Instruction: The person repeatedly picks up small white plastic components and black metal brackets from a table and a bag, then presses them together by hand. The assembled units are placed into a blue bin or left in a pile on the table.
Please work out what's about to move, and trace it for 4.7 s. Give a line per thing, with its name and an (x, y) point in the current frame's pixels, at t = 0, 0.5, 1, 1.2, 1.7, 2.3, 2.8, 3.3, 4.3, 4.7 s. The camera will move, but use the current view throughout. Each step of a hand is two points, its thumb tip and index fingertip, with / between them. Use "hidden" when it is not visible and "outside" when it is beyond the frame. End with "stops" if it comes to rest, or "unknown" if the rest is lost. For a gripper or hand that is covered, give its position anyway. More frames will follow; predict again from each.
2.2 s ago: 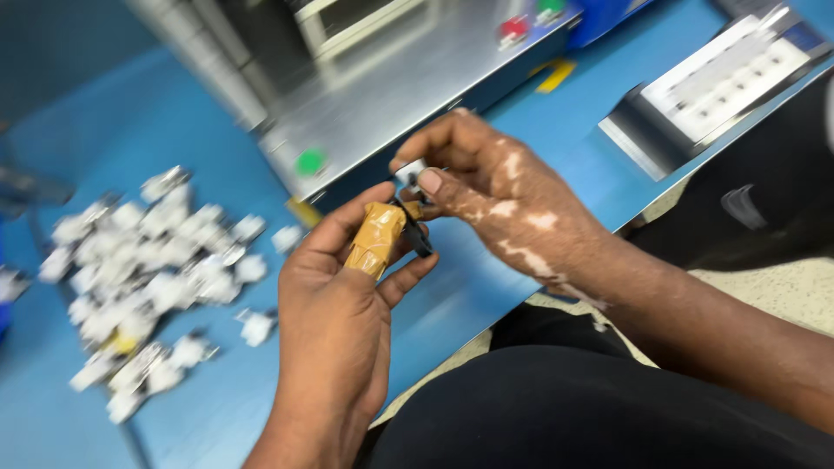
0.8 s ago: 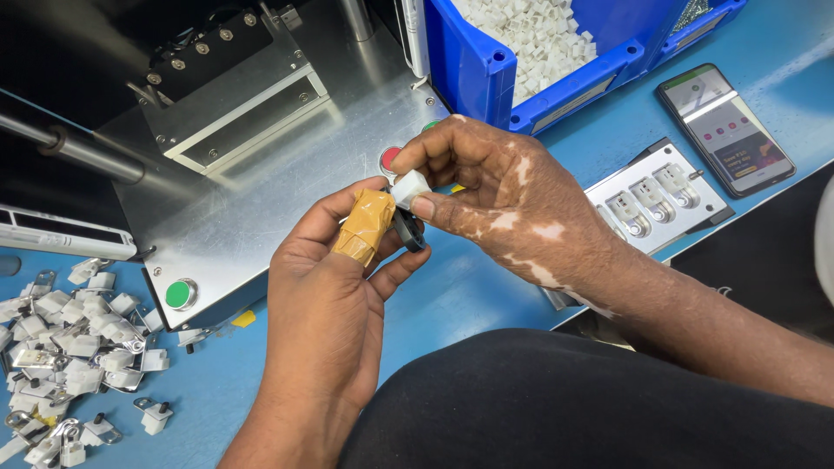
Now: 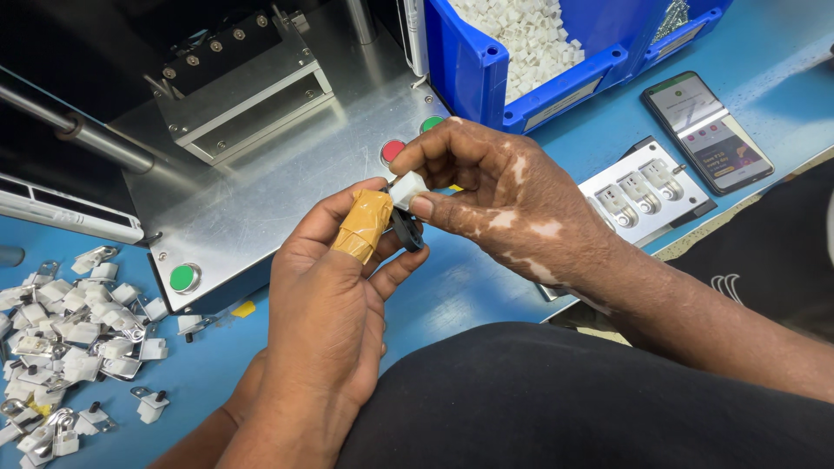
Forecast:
white plastic component with metal tab: (408, 190) (409, 195) (405, 198) (403, 200) (422, 211) (442, 227) (382, 374) outside outside outside
black oblong bracket: (407, 228) (409, 231) (405, 235) (403, 237) (421, 247) (439, 262) (360, 385) outside outside outside
left hand: (375, 220)/(390, 188) (372, 219)/(391, 190) (366, 217)/(385, 194) (370, 227)/(382, 195) (393, 244)/(401, 205) (410, 263)/(418, 228) (344, 390)/(366, 359) outside outside outside
right hand: (411, 213)/(399, 170) (412, 217)/(399, 173) (408, 219)/(397, 178) (408, 221)/(396, 183) (433, 229)/(420, 197) (450, 241)/(433, 218) (392, 382)/(361, 371) outside outside outside

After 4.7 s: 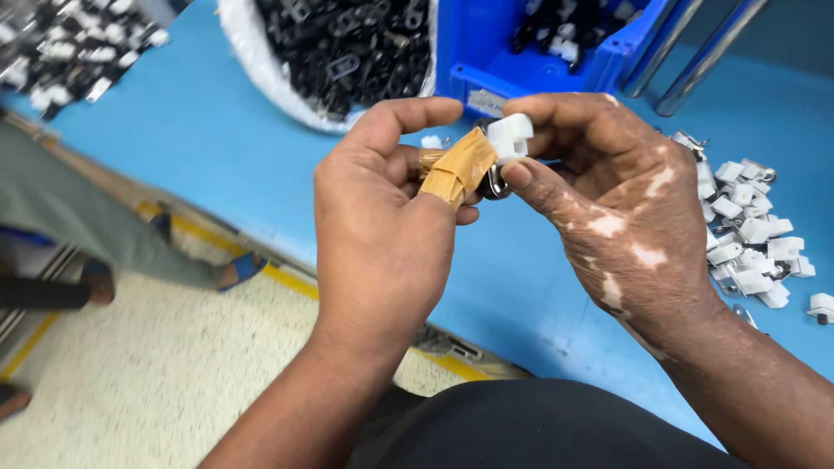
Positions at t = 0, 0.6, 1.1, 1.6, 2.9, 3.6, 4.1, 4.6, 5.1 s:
white plastic component with metal tab: (509, 135) (356, 79) (369, 91) (380, 89) (394, 35) (405, 14) (423, 29) (440, 35) (396, 68)
black oblong bracket: (491, 167) (339, 107) (344, 128) (379, 136) (385, 77) (375, 38) (391, 19) (407, 1) (407, 10)
left hand: (448, 186)/(459, 109) (323, 103)/(334, 58) (339, 75)/(334, 42) (363, 95)/(373, 86) (363, 79)/(379, 47) (354, 16)/outside (375, 26)/outside (380, 32)/outside (388, 31)/outside
right hand: (506, 177)/(513, 119) (348, 111)/(378, 64) (367, 121)/(382, 64) (379, 128)/(390, 70) (380, 71)/(427, 10) (375, 40)/(428, 5) (381, 39)/(415, 27) (407, 47)/(438, 16) (364, 81)/(417, 26)

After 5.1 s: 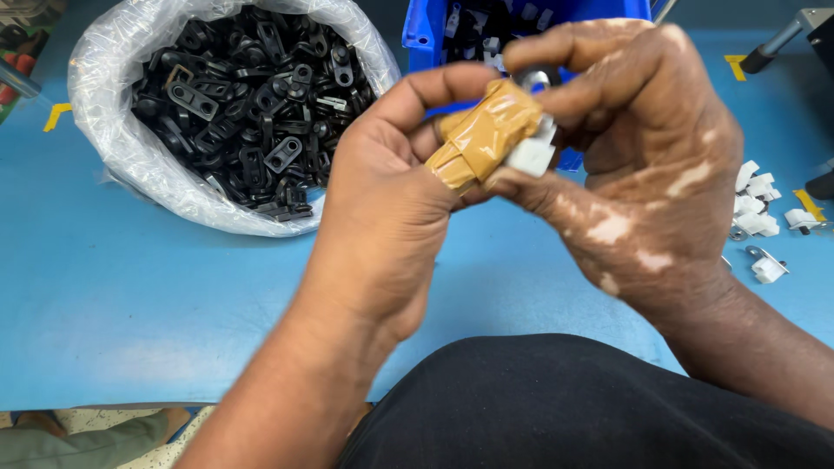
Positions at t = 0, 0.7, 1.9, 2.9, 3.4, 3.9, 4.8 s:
white plastic component with metal tab: (532, 151) (590, 28) hidden hidden hidden hidden hidden
white plastic component with metal tab: hidden hidden hidden (496, 180) (515, 180) (514, 175) (509, 162)
black oblong bracket: hidden hidden hidden hidden (394, 140) (406, 227) (480, 186)
left hand: (505, 107)/(500, 52) (375, 188)/(392, 171) (416, 193)/(406, 159) (394, 165)/(389, 139) (413, 154)/(387, 129) (429, 236)/(437, 221) (460, 183)/(476, 165)
right hand: (487, 176)/(552, 96) (558, 111)/(601, 59) (463, 215)/(436, 177) (494, 189)/(488, 175) (489, 192)/(507, 179) (479, 279)/(461, 281) (508, 177)/(509, 153)

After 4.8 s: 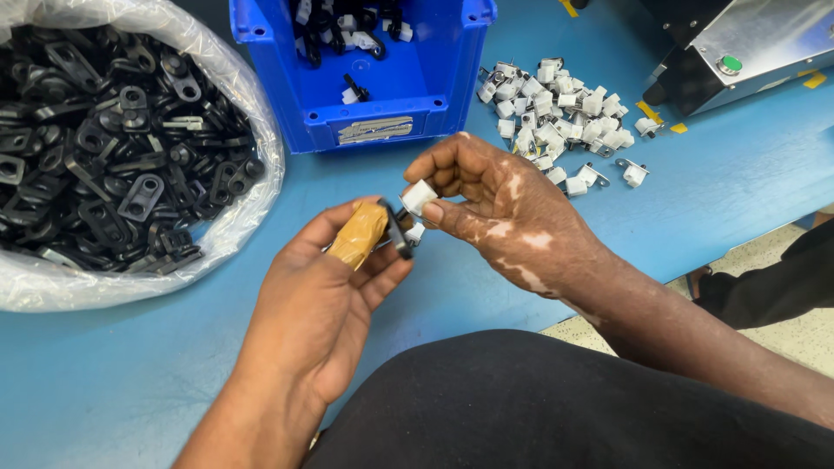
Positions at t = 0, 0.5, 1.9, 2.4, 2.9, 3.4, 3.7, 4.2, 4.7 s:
white plastic component with metal tab: (418, 198) (405, 175) (407, 131) (442, 149) (421, 140) (377, 195) (387, 176) (339, 67) hidden
black oblong bracket: (395, 229) (371, 178) (362, 183) (362, 149) (362, 116) (374, 138) (366, 144) (350, 80) hidden
white plastic component with metal tab: hidden (378, 270) (378, 270) (378, 270) (378, 270) (378, 270) (378, 270) (378, 270) (400, 230)
left hand: (371, 234)/(384, 205) (329, 180)/(376, 191) (316, 153)/(296, 120) (339, 176)/(288, 105) (323, 190)/(300, 119) (336, 187)/(313, 129) (333, 210)/(312, 141) (212, 213)/(195, 186) (209, 230)/(194, 180)
right hand: (422, 216)/(415, 185) (410, 208)/(413, 165) (366, 198)/(414, 132) (364, 196)/(390, 151) (370, 179)/(392, 132) (342, 247)/(382, 159) (309, 232)/(360, 155) (421, 195)/(402, 160) (404, 243)/(409, 222)

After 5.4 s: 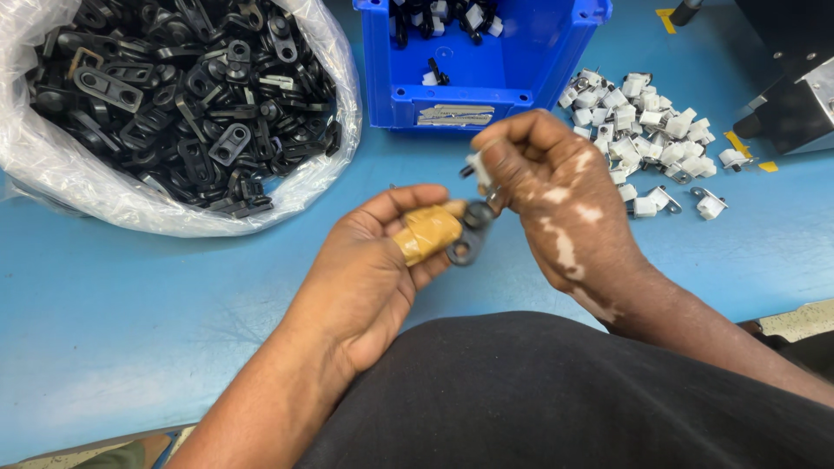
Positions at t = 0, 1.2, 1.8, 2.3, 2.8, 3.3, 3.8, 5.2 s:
white plastic component with metal tab: (481, 168) (435, 160) (465, 152) (498, 136) hidden hidden hidden hidden
black oblong bracket: (469, 233) (456, 188) (463, 155) (464, 110) (469, 171) (463, 176) hidden (529, 73)
left hand: (438, 220)/(443, 195) (443, 166)/(419, 126) (452, 158)/(432, 81) (450, 165)/(442, 58) (446, 129)/(442, 48) (431, 166)/(409, 95) (431, 131)/(409, 102) (471, 96)/(460, 27)
right hand: (482, 147)/(476, 148) (456, 162)/(449, 124) (483, 134)/(484, 103) (482, 148)/(498, 72) (501, 150)/(524, 89) (489, 164)/(507, 79) (502, 131)/(510, 91) (486, 154)/(565, 73)

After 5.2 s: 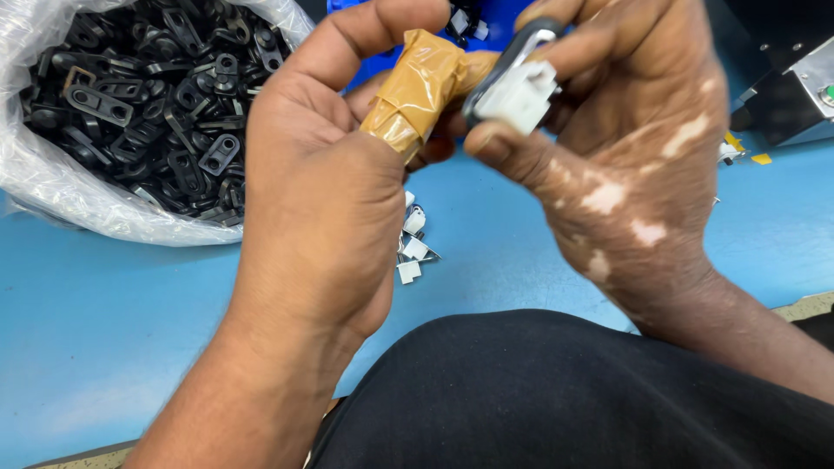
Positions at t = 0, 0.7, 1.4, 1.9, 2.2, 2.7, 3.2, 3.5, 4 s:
white plastic component with metal tab: (521, 98) (508, 161) hidden hidden hidden hidden hidden hidden hidden
white plastic component with metal tab: (414, 220) (414, 220) (414, 220) (414, 209) (452, 153) (434, 142) (460, 115) (469, 125) (498, 51)
black oblong bracket: hidden hidden hidden hidden (335, 197) (422, 183) (413, 144) (433, 162) (457, 88)
left hand: (454, 94)/(441, 27) (467, 179)/(464, 144) (197, 114)/(164, 103) (240, 152)/(224, 130) (313, 180)/(317, 165) (389, 158)/(400, 160) (390, 137)/(424, 141) (412, 150)/(440, 149) (452, 127)/(479, 22)
right hand: (471, 150)/(545, 66) (480, 214)/(502, 154) (427, 224)/(433, 199) (418, 224)/(407, 205) (457, 151)/(450, 157) (443, 163)/(446, 129) (461, 143)/(460, 103) (478, 146)/(468, 117) (483, 81)/(496, 55)

